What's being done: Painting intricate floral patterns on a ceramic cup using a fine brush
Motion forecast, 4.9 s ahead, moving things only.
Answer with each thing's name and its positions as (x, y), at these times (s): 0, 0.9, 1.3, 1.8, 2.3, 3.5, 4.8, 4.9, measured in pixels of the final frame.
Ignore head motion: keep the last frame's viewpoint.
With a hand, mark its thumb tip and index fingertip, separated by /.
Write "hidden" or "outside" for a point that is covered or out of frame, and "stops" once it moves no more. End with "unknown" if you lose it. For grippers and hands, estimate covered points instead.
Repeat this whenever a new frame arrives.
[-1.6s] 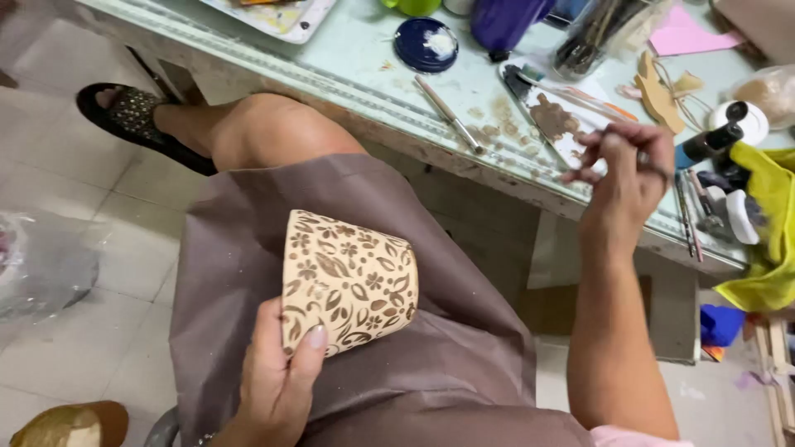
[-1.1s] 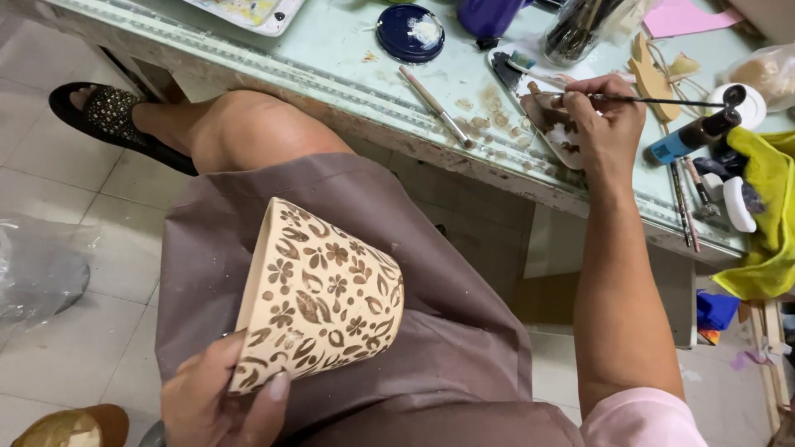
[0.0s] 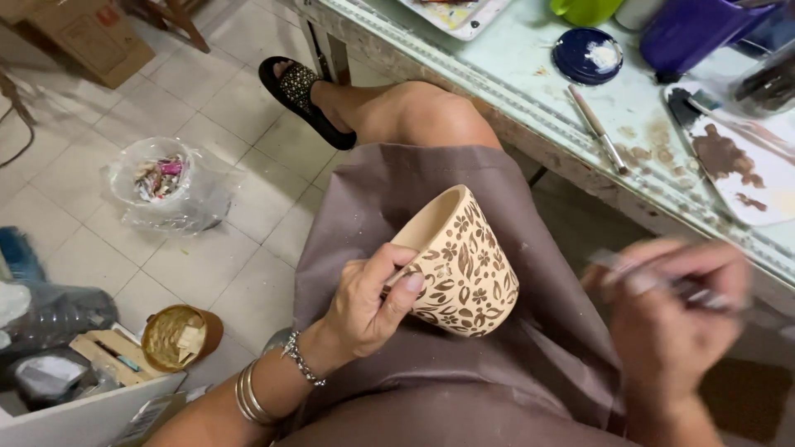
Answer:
fine paintbrush with paint-stained black handle: (706, 298) (581, 364) (583, 365) (582, 368) (579, 373) (580, 374) (559, 370) (560, 372)
left hand: (415, 280)/(418, 270) (416, 280)/(418, 274) (416, 280)/(416, 274) (416, 281)/(418, 275) (416, 280)/(418, 274) (417, 282)/(419, 275) (428, 291)/(427, 282) (428, 290)/(427, 283)
right hand: (639, 278)/(666, 275) (507, 323)/(516, 316) (505, 320)/(517, 317) (505, 324)/(518, 323) (503, 332)/(520, 335) (506, 328)/(519, 333) (492, 327)/(504, 324) (490, 326)/(502, 322)

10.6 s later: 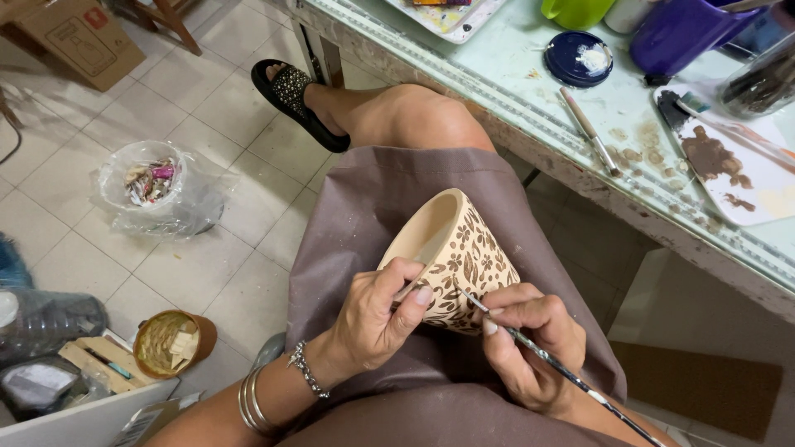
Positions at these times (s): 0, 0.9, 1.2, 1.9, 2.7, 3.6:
fine paintbrush with paint-stained black handle: (562, 369) (565, 367) (565, 367) (567, 367) (569, 372) outside
left hand: (425, 293)/(424, 288) (426, 293)/(425, 286) (426, 294)/(425, 287) (426, 293)/(425, 286) (427, 295)/(425, 290) (405, 295)/(406, 283)
right hand: (488, 325)/(501, 322) (490, 323)/(501, 316) (495, 325)/(505, 318) (494, 321)/(505, 318) (495, 327)/(506, 323) (763, 152)/(758, 152)

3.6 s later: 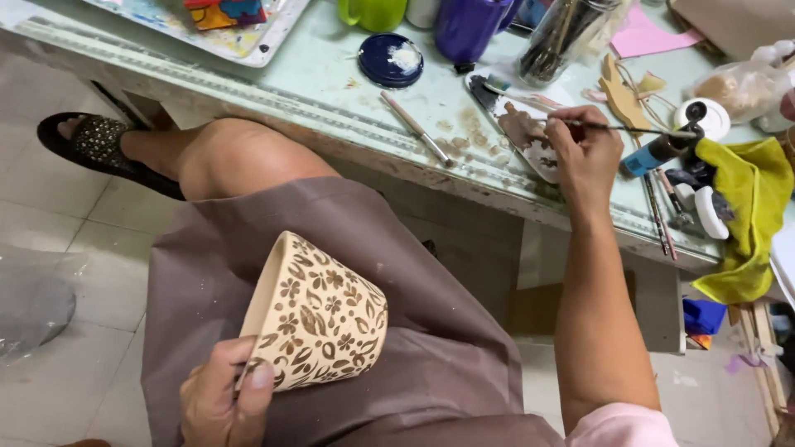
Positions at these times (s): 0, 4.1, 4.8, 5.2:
beige ceramic cup with brown floral pattern: (316, 315) (296, 353) (286, 355) (286, 353)
fine paintbrush with paint-stained black handle: (616, 128) (499, 388) (435, 401) (437, 395)
right hand: (553, 121)/(550, 122) (433, 375)/(424, 354) (351, 377)/(360, 373) (350, 371)/(358, 370)

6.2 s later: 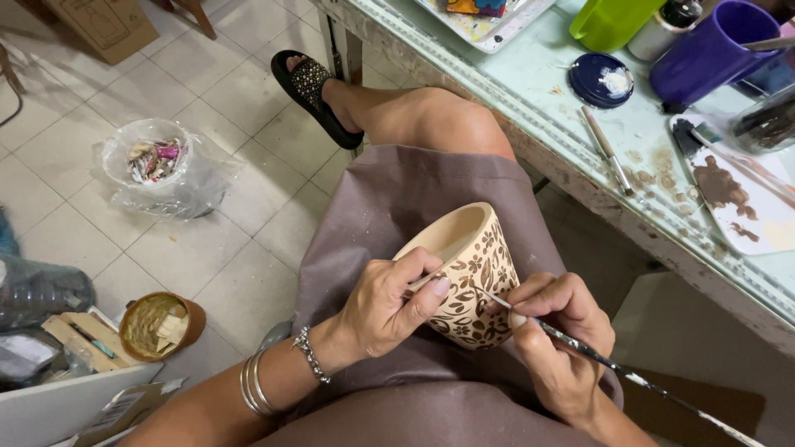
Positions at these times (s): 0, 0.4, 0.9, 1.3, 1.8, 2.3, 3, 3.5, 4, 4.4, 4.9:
beige ceramic cup with brown floral pattern: (462, 277) (461, 275) (462, 278) (460, 263) (380, 214) (384, 209) (383, 210) (381, 211) (385, 215) (392, 219) (411, 231)
fine paintbrush with paint-stained black handle: (615, 368) (604, 360) (616, 368) (690, 227) outside outside (525, 41) outside outside outside outside
left hand: (442, 284)/(440, 281) (440, 285)/(440, 281) (442, 288)/(441, 282) (405, 259)/(409, 268) (302, 194)/(321, 207) (305, 190)/(327, 212) (310, 200)/(320, 225) (301, 186)/(318, 210) (305, 192)/(325, 205) (319, 192)/(336, 212) (363, 222)/(364, 239)
right hand: (518, 314)/(523, 318) (512, 311)/(519, 313) (517, 318)/(524, 322) (692, 138)/(633, 142) outside outside outside outside outside outside outside

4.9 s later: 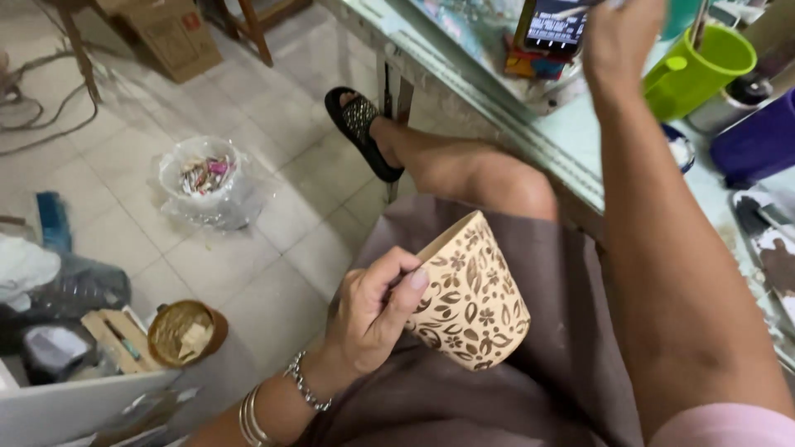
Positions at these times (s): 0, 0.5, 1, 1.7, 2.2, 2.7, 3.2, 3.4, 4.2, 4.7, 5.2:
beige ceramic cup with brown floral pattern: (465, 293) (484, 319) stops
fine paintbrush with paint-stained black handle: (581, 9) (761, 396) (663, 421) (655, 420) (658, 421) (664, 426) (669, 427) (669, 427) (668, 421) stops
left hand: (419, 280)/(414, 293) (443, 318)/(444, 320) (445, 321)/(439, 332) stops
right hand: (585, 2)/outside (686, 346)/(689, 333) (571, 355)/(579, 356) (558, 346)/(564, 349) (553, 348)/(556, 350) (551, 352)/(554, 357) (551, 355)/(553, 360) (550, 356)/(555, 360) (553, 354)/(556, 358) stops

